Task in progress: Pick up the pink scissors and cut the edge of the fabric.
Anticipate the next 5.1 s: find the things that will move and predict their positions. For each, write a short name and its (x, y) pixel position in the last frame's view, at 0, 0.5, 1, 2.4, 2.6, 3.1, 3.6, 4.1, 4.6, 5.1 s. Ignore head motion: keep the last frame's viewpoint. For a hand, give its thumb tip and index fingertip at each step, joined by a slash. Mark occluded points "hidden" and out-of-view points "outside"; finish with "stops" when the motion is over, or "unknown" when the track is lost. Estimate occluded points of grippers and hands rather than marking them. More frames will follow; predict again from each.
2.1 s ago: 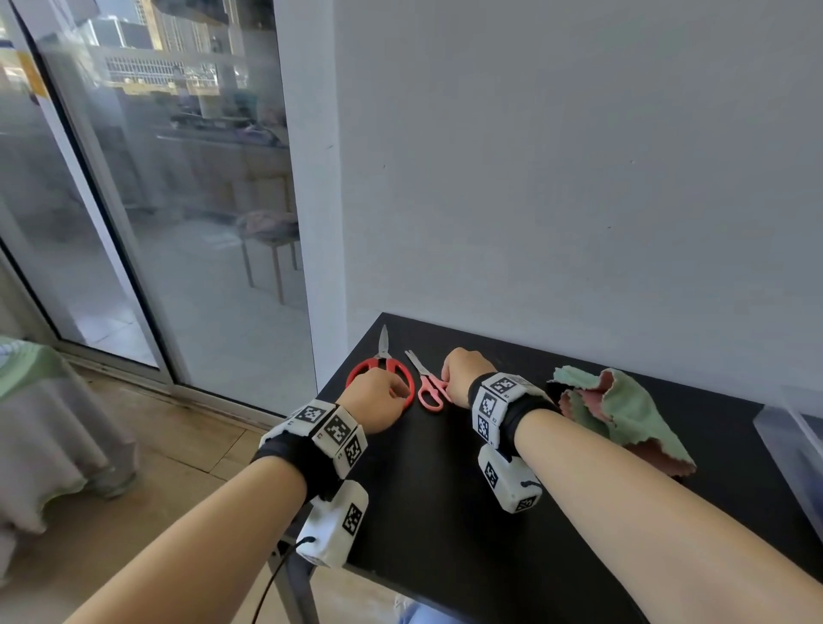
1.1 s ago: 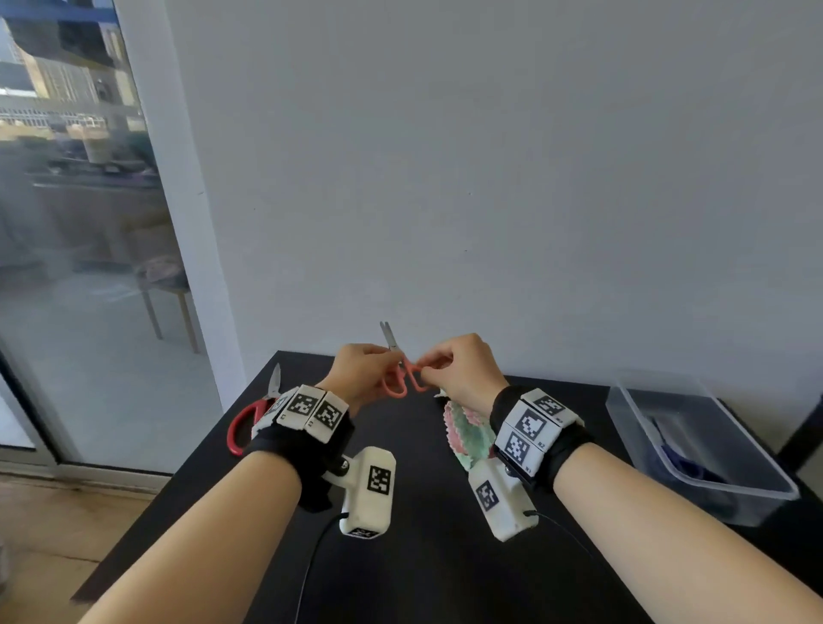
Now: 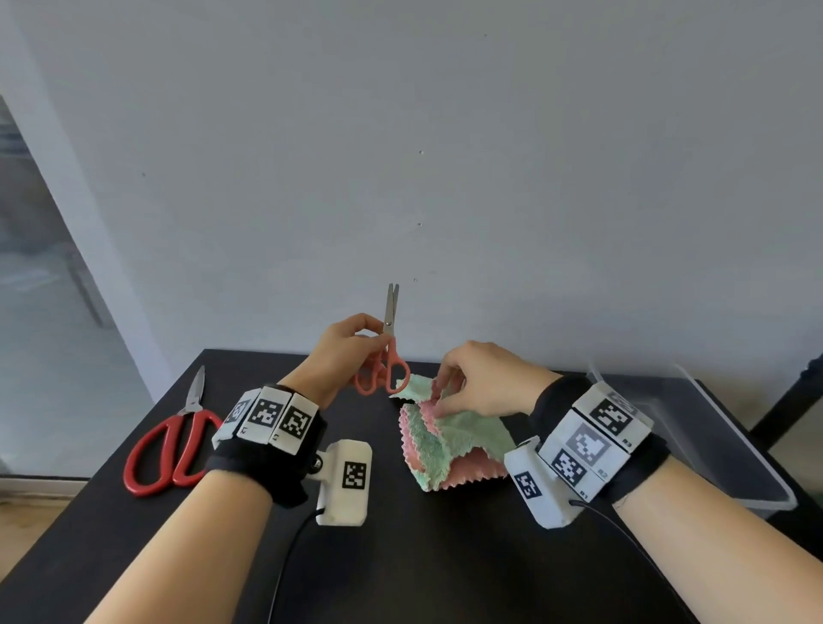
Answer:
small pink scissors: (387, 345) (391, 366) (408, 334) (439, 336) (438, 337) (438, 348) (445, 353) (443, 351) (442, 344) (436, 342)
green and pink fabric cloth: (453, 440) (447, 445) (451, 421) (453, 402) (453, 400) (447, 397) (443, 399) (444, 392) (450, 394) (454, 392)
left hand: (387, 338)/(389, 341) (393, 357)/(394, 362) (409, 331)/(411, 339) (436, 333)/(436, 338) (430, 337)/(429, 342) (438, 342)/(429, 350) (440, 349)/(431, 357) (439, 358)/(427, 358) (448, 352)/(444, 359) (440, 345)/(442, 371)
right hand: (427, 413)/(436, 389) (466, 427)/(452, 415) (440, 354)/(448, 362) (456, 338)/(463, 343) (461, 332)/(464, 335) (457, 328)/(446, 333) (451, 343)/(497, 330) (453, 334)/(494, 325) (461, 337)/(495, 327) (460, 336)/(465, 327)

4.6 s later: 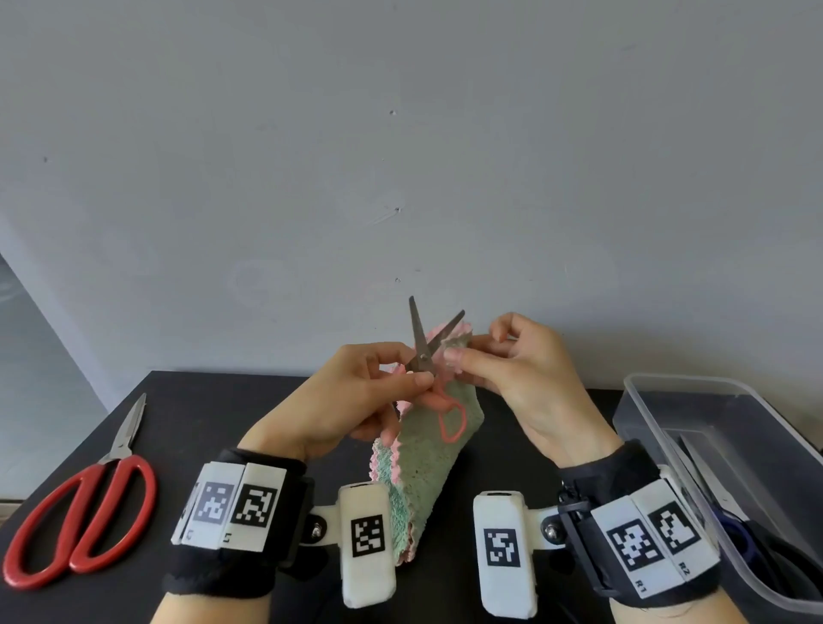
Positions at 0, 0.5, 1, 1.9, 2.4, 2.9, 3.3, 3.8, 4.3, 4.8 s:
small pink scissors: (424, 367) (417, 364) (421, 366) (423, 378) (412, 379) (425, 374) (419, 376) (413, 376) (380, 362) (416, 375)
green and pink fabric cloth: (428, 450) (429, 453) (429, 455) (425, 453) (426, 446) (424, 449) (427, 444) (428, 442) (433, 428) (423, 445)
left hand: (432, 378)/(428, 387) (421, 369)/(425, 404) (413, 374)/(417, 402) (420, 373)/(419, 390) (407, 375)/(407, 394) (421, 372)/(421, 390) (417, 374)/(415, 392) (412, 378)/(410, 396) (371, 363)/(372, 384) (412, 373)/(408, 390)
right hand: (451, 356)/(495, 342) (448, 356)/(455, 343) (445, 360)/(453, 353) (425, 371)/(475, 356) (439, 359)/(503, 344) (432, 362)/(493, 340) (443, 351)/(509, 338) (451, 346)/(516, 337) (457, 346)/(505, 331) (416, 362)/(481, 349)

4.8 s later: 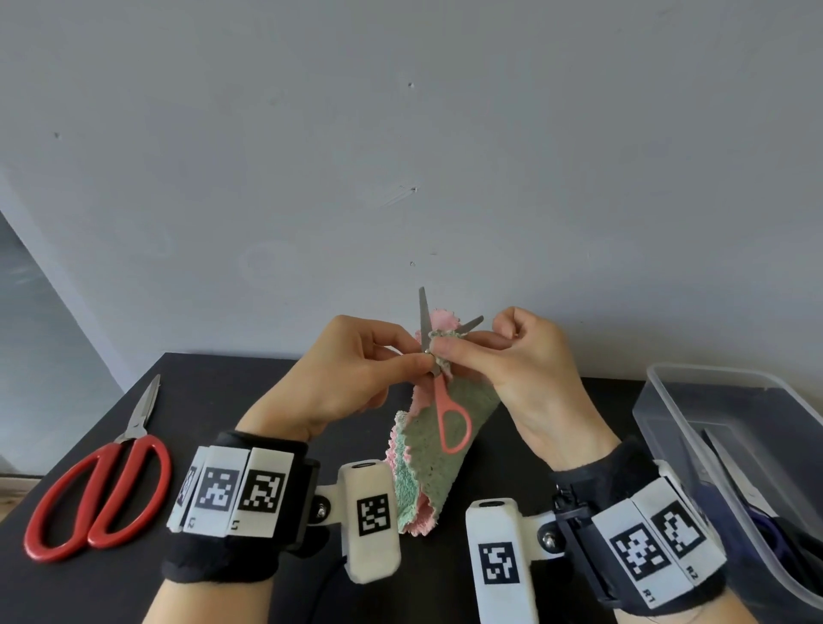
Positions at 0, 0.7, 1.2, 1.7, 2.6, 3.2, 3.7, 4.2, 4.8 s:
small pink scissors: (432, 360) (425, 366) (421, 367) (410, 379) (416, 361) (415, 335) (424, 336) (419, 337) (389, 325)
green and pink fabric cloth: (440, 431) (438, 428) (441, 422) (450, 397) (448, 423) (448, 412) (439, 419) (440, 422) (448, 411)
left hand: (428, 358)/(424, 376) (418, 366)/(416, 384) (418, 370)/(411, 387) (409, 383)/(406, 400) (397, 347)/(395, 311) (415, 340)/(421, 339) (426, 336)/(430, 343) (420, 336)/(423, 343) (388, 323)/(395, 328)
right hand: (433, 346)/(501, 335) (444, 346)/(517, 333) (459, 341)/(529, 330) (506, 307)/(558, 307) (455, 350)/(465, 324) (457, 323)/(470, 316) (434, 346)/(453, 334) (440, 342)/(502, 327) (465, 336)/(497, 320)

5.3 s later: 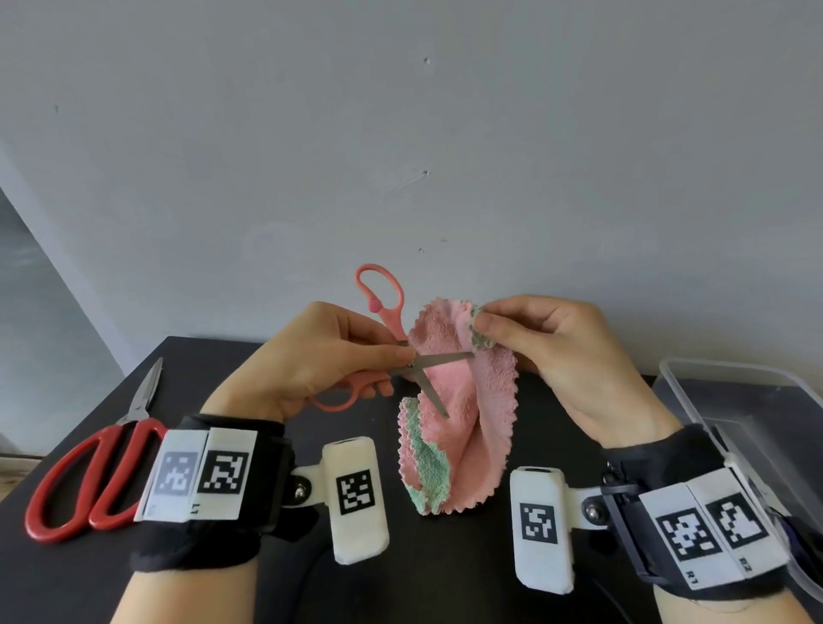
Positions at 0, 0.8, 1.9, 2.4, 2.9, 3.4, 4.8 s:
small pink scissors: (410, 364) (431, 364) (399, 348) (434, 364) (427, 360) (397, 341) (405, 339)
green and pink fabric cloth: (458, 409) (458, 438) (474, 428) (468, 440) (469, 441) (472, 420) (477, 419)
left hand: (416, 356)/(412, 365) (429, 357)/(426, 359) (397, 338)/(395, 341) (443, 370)/(435, 371) (424, 363)/(421, 362) (398, 334)/(398, 327) (396, 328)/(388, 351)
right hand: (480, 324)/(471, 315) (442, 362)/(489, 336) (475, 338)/(482, 310) (449, 352)/(445, 348) (453, 370)/(496, 342) (482, 328)/(499, 311) (476, 322)/(488, 313)

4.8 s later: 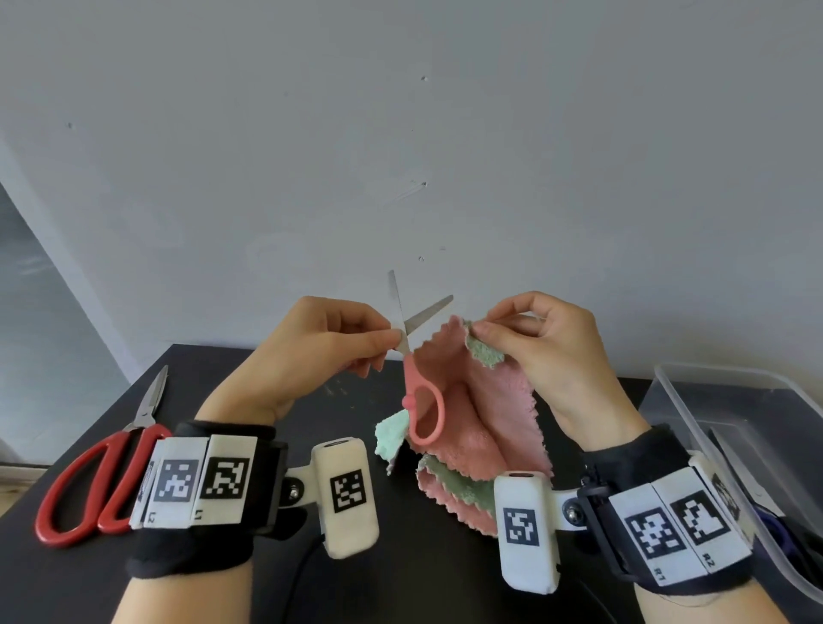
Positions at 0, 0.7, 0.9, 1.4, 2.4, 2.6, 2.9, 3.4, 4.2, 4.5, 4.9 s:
small pink scissors: (405, 345) (428, 347) (422, 351) (426, 352) (413, 339) (420, 334) (423, 341) (415, 331) (423, 343) (417, 333) (425, 343)
green and pink fabric cloth: (476, 422) (461, 434) (460, 434) (450, 425) (452, 416) (446, 425) (441, 423) stops
left hand: (396, 334)/(389, 357) (425, 345)/(425, 361) (418, 349)/(414, 365) (424, 349)/(420, 367) (406, 336)/(407, 355) (418, 338)/(419, 355) (422, 349)/(423, 366) (413, 335)/(414, 353) (417, 340)/(413, 357) (415, 333)/(413, 350) (424, 349)/(420, 363)
right hand: (474, 327)/(486, 319) (434, 344)/(494, 334) (440, 335)/(514, 333) (436, 332)/(502, 335) (455, 325)/(516, 333) (432, 340)/(487, 332) (426, 345)/(494, 337) (422, 355)/(448, 321) (458, 323)/(446, 320) (448, 333)/(425, 323) (436, 343)/(429, 338)

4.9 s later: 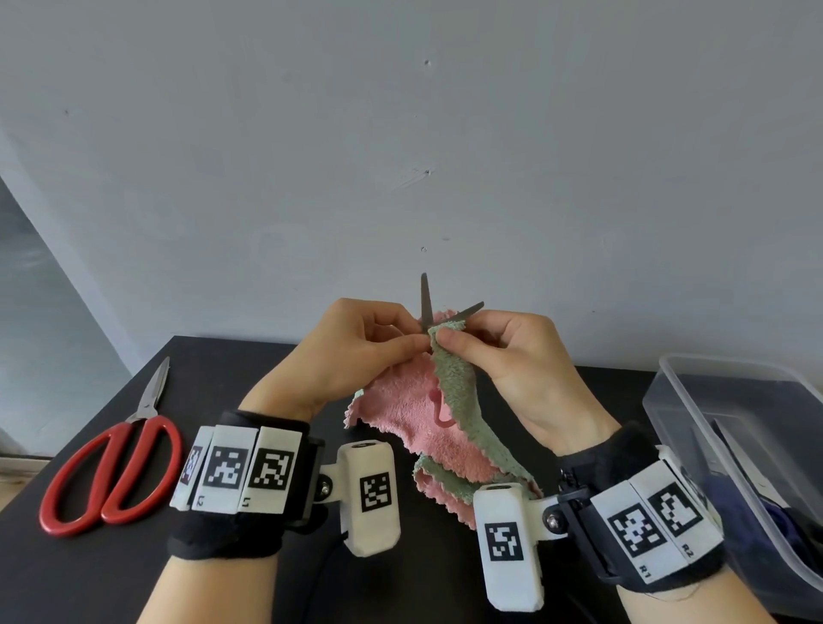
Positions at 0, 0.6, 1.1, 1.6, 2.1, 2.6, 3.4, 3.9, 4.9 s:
small pink scissors: (428, 335) (408, 348) (393, 353) (418, 325) (423, 338) (404, 339) (431, 452) (454, 456) (607, 447)
green and pink fabric cloth: (438, 417) (439, 411) (439, 410) (438, 414) (446, 447) stops
left hand: (427, 340)/(423, 354) (405, 347)/(400, 362) (394, 351)/(389, 368) (415, 321)/(414, 339) (404, 336)/(421, 345) (376, 350)/(392, 357) (416, 485)/(419, 461) (453, 489)/(454, 467) (561, 499)/(580, 479)
right hand: (439, 334)/(432, 329) (449, 324)/(437, 318) (445, 326)/(430, 327) (435, 334)/(428, 333) (437, 343)/(418, 344) (432, 381)/(429, 361) (447, 497)/(448, 464) (467, 491)/(465, 463) (586, 477)/(592, 489)

